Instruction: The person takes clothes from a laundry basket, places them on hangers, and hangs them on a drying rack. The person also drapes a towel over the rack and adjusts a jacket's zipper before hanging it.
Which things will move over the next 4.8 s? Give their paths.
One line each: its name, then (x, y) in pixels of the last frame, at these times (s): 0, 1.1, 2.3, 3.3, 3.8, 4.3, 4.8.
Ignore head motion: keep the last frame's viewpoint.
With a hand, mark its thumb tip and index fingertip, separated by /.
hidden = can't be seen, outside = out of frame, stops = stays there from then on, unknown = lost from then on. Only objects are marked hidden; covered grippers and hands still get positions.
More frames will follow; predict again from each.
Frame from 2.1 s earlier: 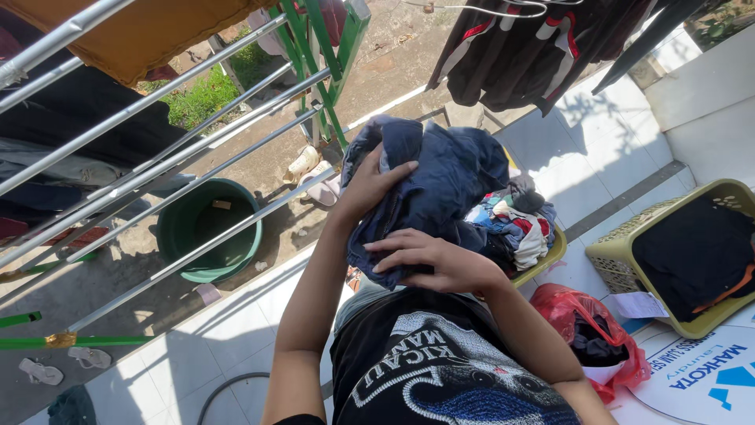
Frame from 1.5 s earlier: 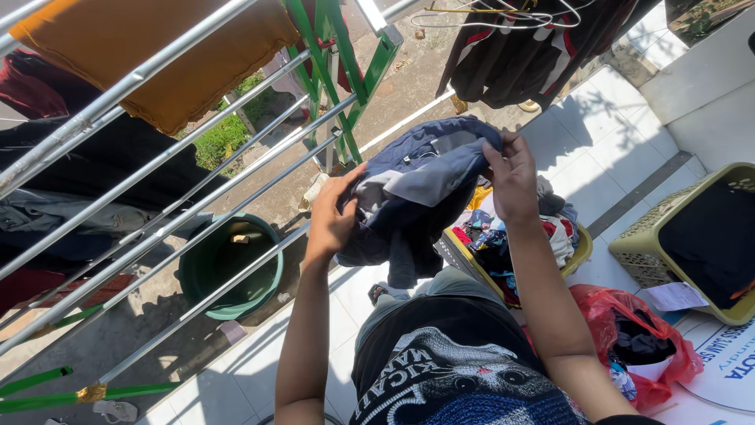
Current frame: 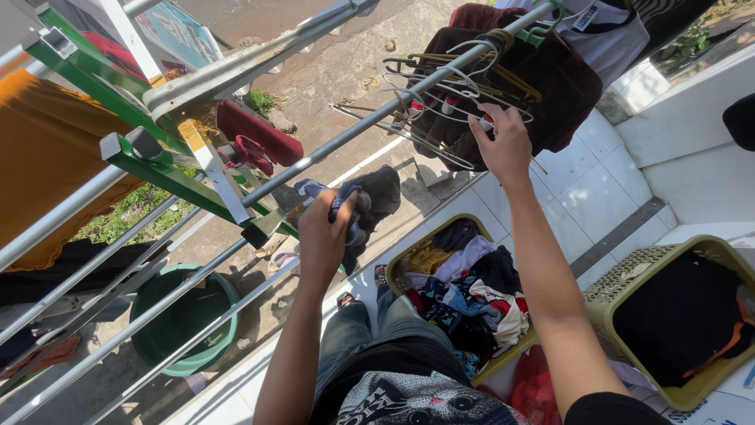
dark blue shorts: (354, 210) (341, 214) (424, 226) (445, 238) (457, 240) (455, 246) (452, 205)
white wire hanger: (466, 97) (441, 235) (450, 185) (484, 197) (498, 209) (475, 199) (470, 165)
left hand: (353, 194)/(343, 199) (364, 237)/(370, 203) (338, 170)/(354, 160) (384, 184)/(394, 165) (398, 184)/(399, 169) (392, 190)/(402, 174) (369, 176)/(384, 157)
right hand: (475, 122)/(484, 114) (441, 222)/(431, 225) (539, 225)/(543, 220) (535, 250)/(543, 238) (548, 265)/(553, 246) (523, 245)/(546, 235) (555, 210)/(565, 211)

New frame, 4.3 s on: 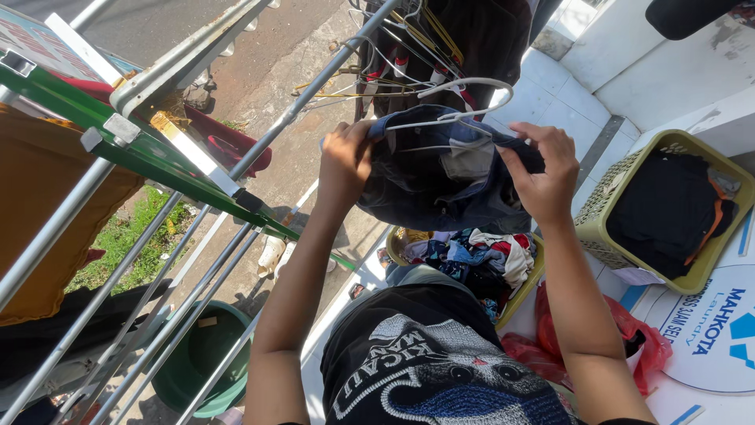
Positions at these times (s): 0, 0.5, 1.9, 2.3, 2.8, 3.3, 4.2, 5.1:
dark blue shorts: (442, 169) (428, 143) (336, 306) outside outside outside outside (315, 392)
white wire hanger: (446, 120) (433, 100) (323, 259) (264, 413) outside outside outside (283, 365)
left hand: (372, 139)/(376, 121) (348, 136)/(356, 114) (287, 322)/(233, 331) outside outside outside outside (285, 393)/(261, 383)
right hand: (500, 147)/(515, 128) (519, 121)/(527, 119) (354, 244)/(348, 232) (296, 388)/(273, 394) outside outside outside (314, 355)/(297, 348)

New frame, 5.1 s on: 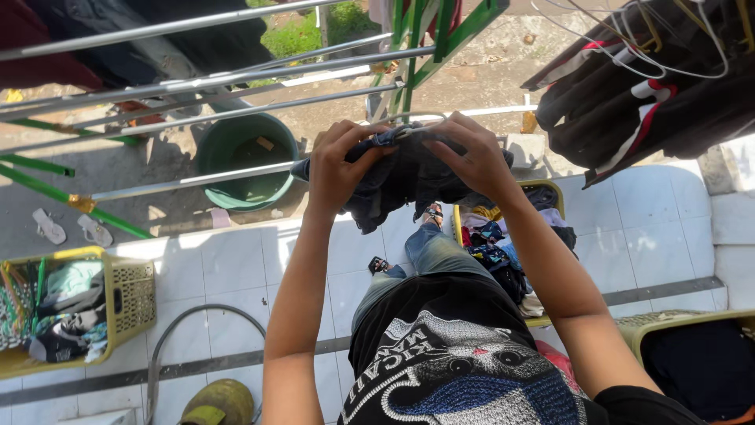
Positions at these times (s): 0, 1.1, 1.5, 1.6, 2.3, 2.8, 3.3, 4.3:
dark blue shorts: (407, 171) (565, 92) (592, 62) (602, 63) (706, 20) outside (740, 28) outside
white wire hanger: (407, 130) (604, 64) (601, 76) (620, 67) outside outside outside outside
left hand: (390, 150)/(385, 126) (525, 78)/(526, 50) (554, 69)/(561, 44) (554, 74)/(559, 25) (658, 142)/(667, 24) (667, 155)/(731, 58) (652, 112)/(645, 20) outside
right hand: (429, 146)/(424, 129) (617, 86)/(625, 74) (624, 81)/(630, 65) (646, 73)/(655, 57) outside outside outside outside

